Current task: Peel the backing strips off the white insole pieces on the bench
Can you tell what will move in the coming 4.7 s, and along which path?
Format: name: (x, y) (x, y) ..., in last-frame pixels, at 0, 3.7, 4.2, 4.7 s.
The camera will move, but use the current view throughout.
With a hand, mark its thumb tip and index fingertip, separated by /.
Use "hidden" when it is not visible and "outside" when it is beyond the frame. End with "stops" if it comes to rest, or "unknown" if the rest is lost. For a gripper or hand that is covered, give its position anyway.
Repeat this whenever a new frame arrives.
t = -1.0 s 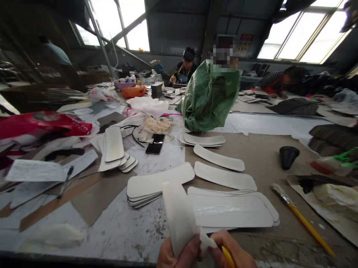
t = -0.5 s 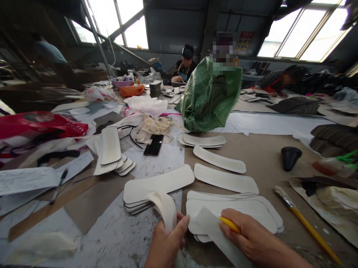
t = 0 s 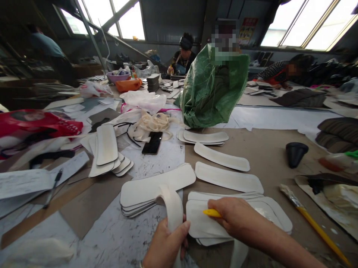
bunch of white strips: (173, 208) hidden (173, 171) (177, 204)
yellow-handled glue brush: (213, 213) (300, 231) (295, 173) (274, 223)
white insole piece: (232, 219) (224, 230) (234, 177) (225, 178)
right hand: (218, 215)/(215, 221) (273, 218)/(269, 233) (275, 169)/(291, 185) (287, 200)/(259, 214)

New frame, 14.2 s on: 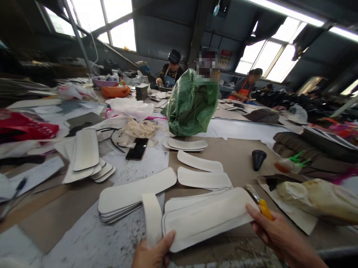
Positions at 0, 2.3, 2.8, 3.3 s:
bunch of white strips: (152, 218) hidden hidden (154, 173)
yellow-handled glue brush: (264, 208) (250, 197) (246, 182) (245, 184)
white insole piece: (210, 218) (197, 197) (200, 184) (203, 180)
right hand: (243, 203)/(255, 225) (240, 182)/(240, 199) (231, 178)/(234, 191) (229, 180)/(228, 184)

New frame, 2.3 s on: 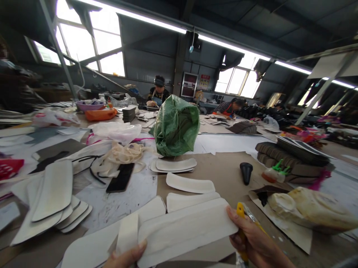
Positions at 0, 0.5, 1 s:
yellow-handled glue brush: (242, 223) (236, 203) (236, 206)
white insole piece: (187, 232) (190, 213) (193, 208)
right hand: (229, 207)/(233, 226) (221, 201)/(227, 216) (220, 203)/(220, 208)

